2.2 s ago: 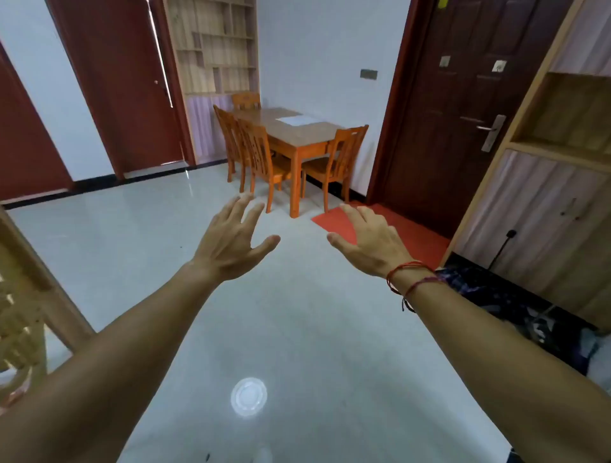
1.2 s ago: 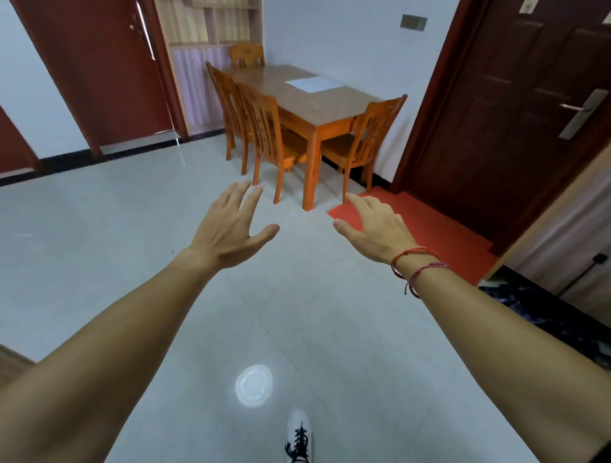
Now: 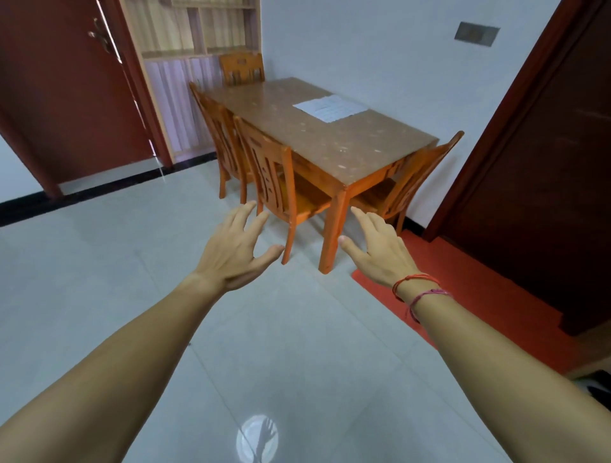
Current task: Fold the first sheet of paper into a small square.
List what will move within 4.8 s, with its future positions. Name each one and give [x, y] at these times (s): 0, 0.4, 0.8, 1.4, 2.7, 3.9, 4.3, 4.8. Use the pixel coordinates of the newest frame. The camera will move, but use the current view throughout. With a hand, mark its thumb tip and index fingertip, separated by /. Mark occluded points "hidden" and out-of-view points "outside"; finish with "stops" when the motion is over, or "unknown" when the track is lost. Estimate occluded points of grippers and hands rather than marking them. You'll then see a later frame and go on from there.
left hand: [279, 243]/[264, 211] [289, 180]/[278, 157] [291, 131]/[282, 115] [290, 98]/[284, 86] [312, 92]/[310, 86] [319, 114]/[316, 108] [320, 116]/[319, 117] [323, 108]/[319, 114]
right hand: [342, 234]/[354, 206] [334, 179]/[343, 162] [326, 136]/[332, 124] [318, 109]/[324, 103] [332, 93]/[338, 90] [324, 116]/[331, 111] [321, 117]/[328, 113] [331, 120]/[331, 118]

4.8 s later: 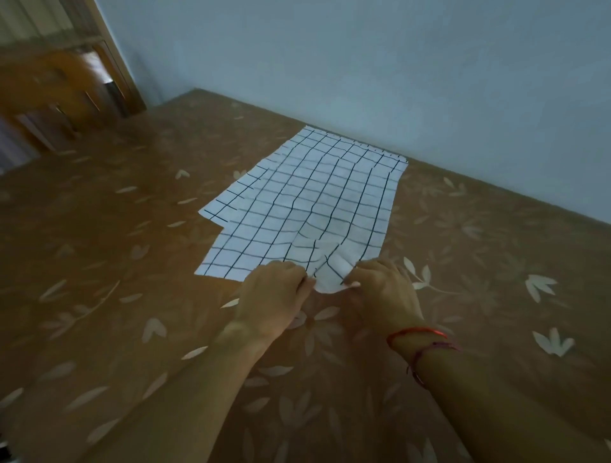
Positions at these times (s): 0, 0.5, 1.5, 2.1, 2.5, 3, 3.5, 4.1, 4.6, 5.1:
white grid-patterned paper sheet: [310, 210] [333, 278] outside outside outside outside outside outside outside outside
left hand: [314, 272]/[301, 285] [279, 373]/[281, 335] outside outside [198, 438]/[183, 452] outside outside outside outside outside
right hand: [350, 291]/[345, 280] [429, 375]/[420, 362] outside outside outside outside outside outside outside outside

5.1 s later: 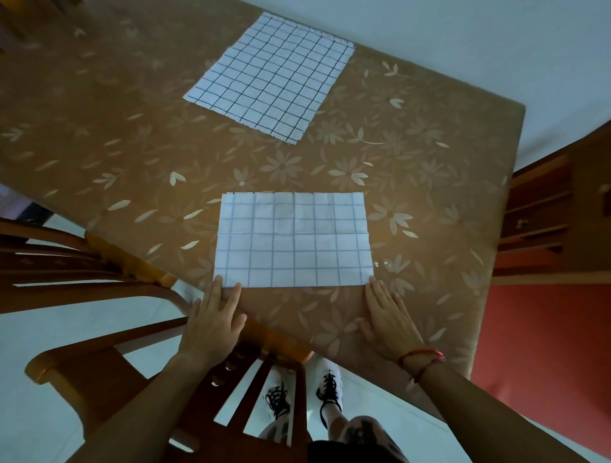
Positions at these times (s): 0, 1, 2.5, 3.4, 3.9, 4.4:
white grid-patterned paper sheet: [293, 240] [295, 239] [307, 250] [298, 264] [300, 250] [293, 243]
left hand: [244, 314]/[236, 282] [250, 310]/[237, 279] [301, 298]/[305, 270] [252, 304]/[257, 291] [248, 267]/[245, 277] [245, 250]/[243, 265]
right hand: [361, 314]/[369, 279] [368, 264]/[372, 269] [360, 317]/[363, 305] [356, 292]/[351, 282] [346, 268]/[343, 263] [337, 262]/[337, 250]

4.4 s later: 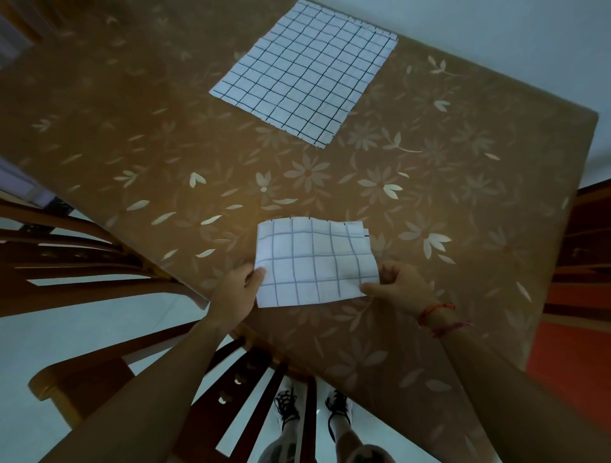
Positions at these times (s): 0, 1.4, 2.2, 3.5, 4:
white grid-patterned paper sheet: [313, 263] [321, 291] stops
left hand: [261, 266]/[258, 281] [266, 303]/[261, 290] [293, 356]/[288, 318] [285, 358]/[273, 319] [293, 342]/[287, 312]
right hand: [361, 288]/[362, 274] [364, 309]/[372, 306] [321, 328]/[329, 299] [352, 382]/[370, 341] [378, 311]/[374, 308]

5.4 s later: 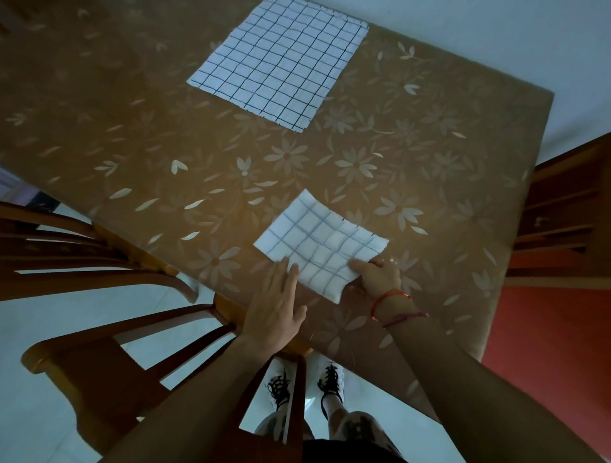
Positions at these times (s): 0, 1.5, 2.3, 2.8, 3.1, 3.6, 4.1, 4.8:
white grid-patterned paper sheet: [320, 244] [309, 272] [307, 268] stops
left hand: [305, 309]/[294, 265] [270, 288]/[258, 301] [272, 290]/[275, 268] [270, 286]/[268, 260] [276, 282]/[270, 256] [277, 288]/[271, 254] [276, 281]/[269, 254] [276, 280]/[269, 254]
right hand: [346, 263]/[351, 261] [344, 284]/[349, 280] [335, 267]/[341, 256] [282, 287]/[293, 276] [272, 292]/[287, 263] [270, 301]/[285, 269] [323, 303]/[341, 268] [309, 279]/[318, 245]

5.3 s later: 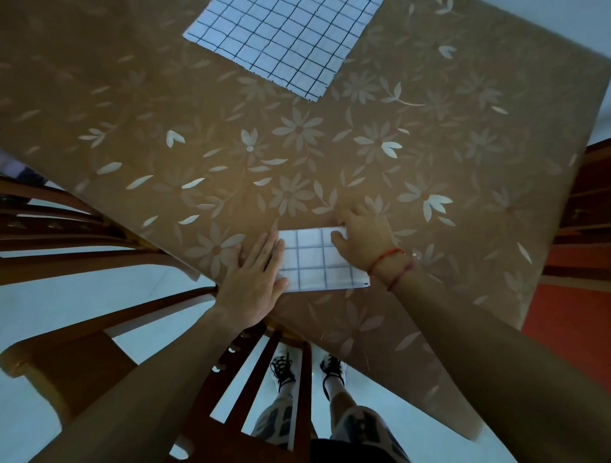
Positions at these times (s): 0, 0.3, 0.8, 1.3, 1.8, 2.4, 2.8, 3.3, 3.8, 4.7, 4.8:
white grid-patterned paper sheet: [321, 259] [322, 259] [321, 259] [329, 252] [333, 269] [327, 269] [322, 258] [322, 256] [326, 256] [318, 256] [318, 256]
left hand: [285, 276]/[278, 242] [286, 276]/[277, 242] [286, 275]/[279, 240] [295, 279]/[290, 246] [303, 291]/[308, 274] [299, 294]/[297, 286] [295, 269]/[290, 272] [294, 272]/[294, 255] [300, 266]/[301, 244] [295, 269]/[292, 241] [296, 269]/[294, 241]
right hand: [335, 232]/[338, 226] [328, 232]/[337, 228] [324, 234]/[326, 234] [354, 242]/[353, 240] [355, 282]/[362, 261] [362, 297]/[349, 281] [347, 266]/[348, 269] [346, 256]/[355, 273] [354, 239]/[359, 244] [326, 273]/[345, 237] [325, 272]/[345, 239]

